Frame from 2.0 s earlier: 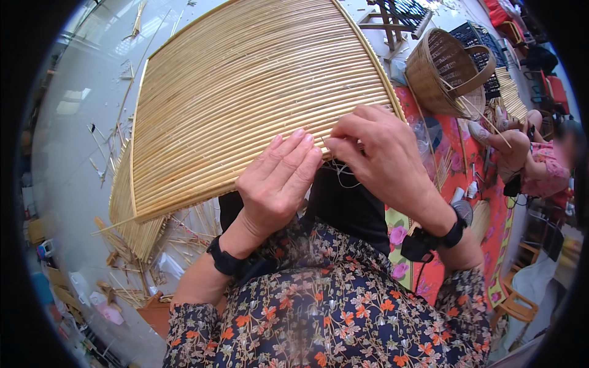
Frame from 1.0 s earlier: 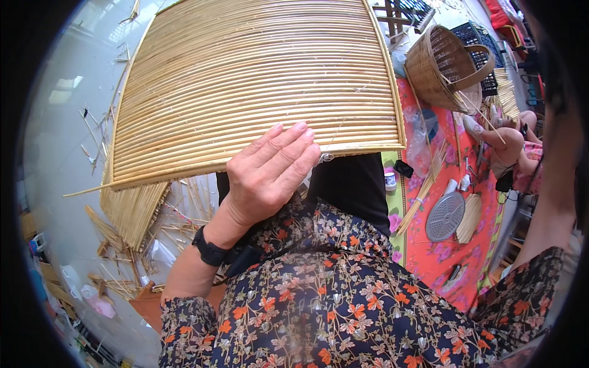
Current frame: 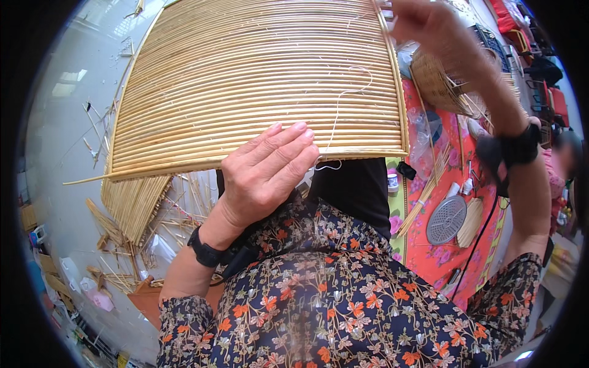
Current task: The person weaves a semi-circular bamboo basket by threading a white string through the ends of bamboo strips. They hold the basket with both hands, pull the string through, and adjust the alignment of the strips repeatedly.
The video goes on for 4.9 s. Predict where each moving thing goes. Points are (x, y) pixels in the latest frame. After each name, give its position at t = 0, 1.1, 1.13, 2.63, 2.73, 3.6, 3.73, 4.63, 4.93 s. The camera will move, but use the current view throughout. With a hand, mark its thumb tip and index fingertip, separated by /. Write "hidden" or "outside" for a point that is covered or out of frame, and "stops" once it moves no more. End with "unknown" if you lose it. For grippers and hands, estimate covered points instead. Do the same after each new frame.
woven bamboo strip panel: (258, 75) (265, 82) (268, 81) (275, 83) (274, 83) (276, 95) (275, 98) (269, 117) (271, 128)
white string: (350, 90) (360, 69) (364, 72) (368, 83) (368, 83) (381, 96) (378, 99) (374, 115) (377, 127)
metal sewing needle: hidden hidden hidden (323, 147) (324, 149) (345, 173) (337, 176) (324, 196) (322, 208)
left hand: (311, 156)/(318, 148) (302, 171)/(314, 157) (303, 171)/(315, 156) (278, 176)/(284, 166) (282, 176)/(283, 166) (276, 177)/(276, 180) (277, 184)/(285, 175) (265, 197)/(279, 186) (263, 209)/(275, 200)
right hand: (399, 32)/(386, 17) (365, 109)/(344, 93) (357, 124)/(336, 108) (331, 155)/(312, 135) (333, 154)/(314, 133) (372, 186)/(368, 168) (368, 193)/(357, 167) (367, 217)/(343, 194) (363, 226)/(340, 205)

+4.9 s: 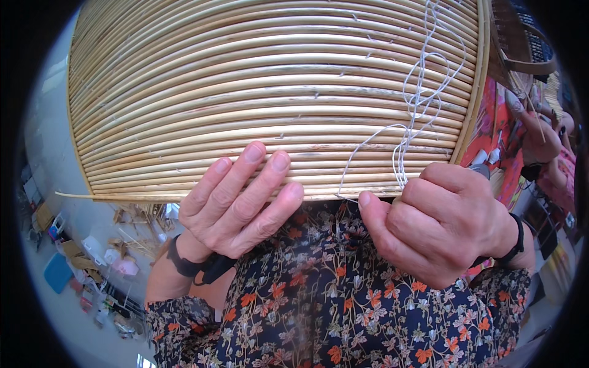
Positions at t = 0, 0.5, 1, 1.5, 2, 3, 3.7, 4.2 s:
woven bamboo strip panel: (274, 92) (280, 107) (269, 106) (224, 89) (206, 101) (224, 100) (216, 89) (201, 77)
white string: (419, 97) (420, 110) (414, 106) (405, 82) (393, 89) hidden hidden hidden
metal sewing needle: (347, 198) (350, 208) (342, 207) (352, 183) (369, 166) hidden hidden hidden
left hand: (276, 193)/(290, 185) (279, 208)/(292, 194) (279, 206)/(288, 192) (285, 181)/(298, 166) (296, 168)/(306, 153) (321, 168)/(320, 151) (325, 163)/(320, 137) (315, 147)/(303, 118)
right hand: (394, 217)/(370, 200) (394, 219)/(372, 205) (391, 229)/(366, 208) (398, 190)/(379, 183) (409, 166)/(391, 157) (408, 170)/(404, 166) (395, 156)/(399, 148) (380, 133)/(278, 110)

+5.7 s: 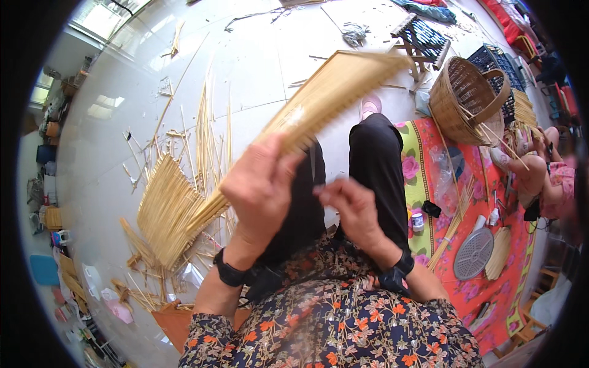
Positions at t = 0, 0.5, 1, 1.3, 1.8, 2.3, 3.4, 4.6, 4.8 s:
woven bamboo strip panel: (299, 120) (301, 132) (306, 131) (298, 137) (309, 140) (309, 142) (296, 91) (312, 96) (312, 98)
white string: (296, 118) (310, 151) (311, 153) (328, 168) (344, 199) (355, 209) (311, 146) (302, 138) (303, 139)
metal sewing needle: hidden (439, 166) (422, 183) (413, 192) (399, 204) (393, 204) (314, 157) (298, 142) (302, 140)
left hand: (290, 152)/(273, 131) (308, 187)/(299, 161) (311, 188)/(302, 163) (314, 197)/(311, 175) (312, 199)/(307, 177) (321, 206)/(316, 186) (257, 150)/(238, 124) (269, 150)/(252, 125) (269, 150)/(254, 124)
right hand: (321, 199)/(319, 198) (458, 161)/(445, 162) (432, 199)/(417, 206) (451, 209)/(452, 212) (407, 209)/(399, 210) (421, 214)/(410, 225) (324, 165)/(332, 158) (311, 151)/(312, 141) (311, 151)/(313, 138)

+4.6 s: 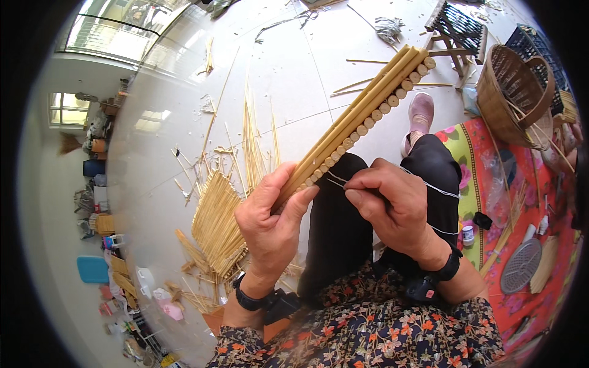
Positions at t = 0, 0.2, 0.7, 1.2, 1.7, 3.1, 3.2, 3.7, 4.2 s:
woven bamboo strip panel: (348, 129) (348, 131) (349, 130) (349, 131) (354, 140) (356, 148) stops
white string: (339, 178) (340, 179) (343, 179) (339, 176) (356, 182) (374, 190) (374, 192) stops
metal sewing needle: (335, 183) (340, 180) (343, 183) (348, 182) (354, 181) (375, 185) stops
left hand: (310, 188)/(292, 165) (310, 188)/(294, 163) (312, 187)/(294, 163) (313, 187)/(296, 164) (330, 195)/(314, 168) (342, 203)/(330, 171) stops
right hand: (349, 190)/(349, 182) (349, 190)/(350, 179) (347, 194)/(359, 190) (354, 192)/(354, 185) (368, 191)/(370, 180) (390, 193)/(395, 184) (385, 192)/(389, 183) (383, 194)/(387, 187) (388, 193)/(389, 187)

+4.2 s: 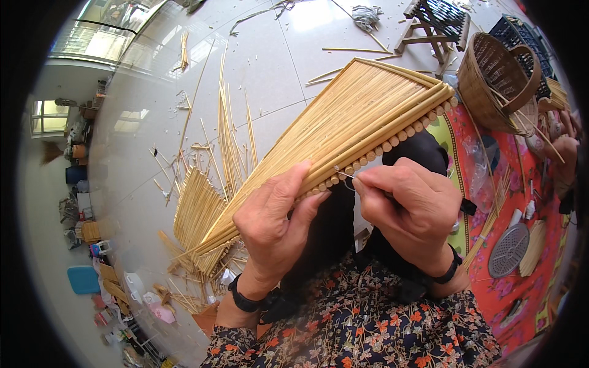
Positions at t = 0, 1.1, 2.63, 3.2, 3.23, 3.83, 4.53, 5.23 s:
woven bamboo strip panel: (331, 135) (331, 139) (331, 136) (319, 117) (318, 117) (324, 126) (327, 139) (320, 153)
white string: (349, 185) (358, 191) (359, 193) (311, 163) (310, 163) (323, 179) (426, 180) hidden
metal sewing needle: (346, 175) (368, 174) (366, 176) (310, 163) (308, 162) (318, 166) hidden hidden
left hand: (320, 195)/(304, 162) (321, 198)/(311, 165) (308, 191)/(293, 160) (284, 176)/(264, 149) (284, 176)/(264, 149) (291, 183)/(272, 158) (317, 206)/(300, 174) (328, 219)/(318, 194)
right hand: (365, 181)/(366, 175) (380, 178)/(385, 172) (375, 177)/(386, 168) (321, 171)/(325, 161) (319, 171)/(322, 160) (327, 174)/(329, 166) (350, 196)/(345, 191) (367, 215)/(357, 212)

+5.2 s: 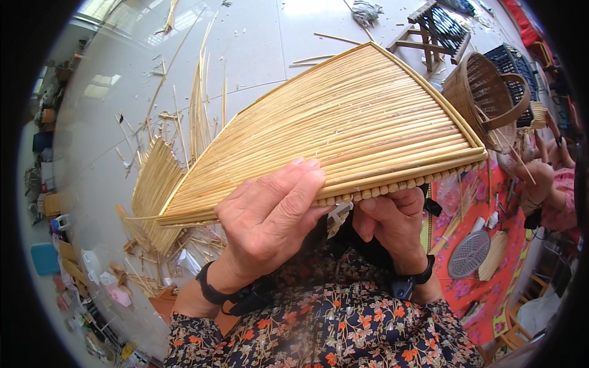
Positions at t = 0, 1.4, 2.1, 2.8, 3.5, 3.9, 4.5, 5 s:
woven bamboo strip panel: (322, 129) (334, 140) (321, 139) (299, 147) (297, 150) (304, 154) (303, 160) (302, 160)
white string: hidden hidden hidden hidden hidden hidden (365, 314) (398, 246)
left hand: (318, 201)/(317, 172) (339, 208)/(347, 190) (338, 211)/(346, 195) (339, 219)/(346, 202) (340, 224)/(348, 210) (339, 225)/(349, 211) (338, 228)/(349, 218) (332, 232)/(345, 222)
right hand: (360, 200)/(349, 196) (367, 212)/(359, 209) (383, 229)/(386, 208) (364, 220)/(370, 213) (380, 210)/(380, 197) (356, 229)/(368, 224) (319, 317)/(302, 266) (453, 224)/(453, 190)

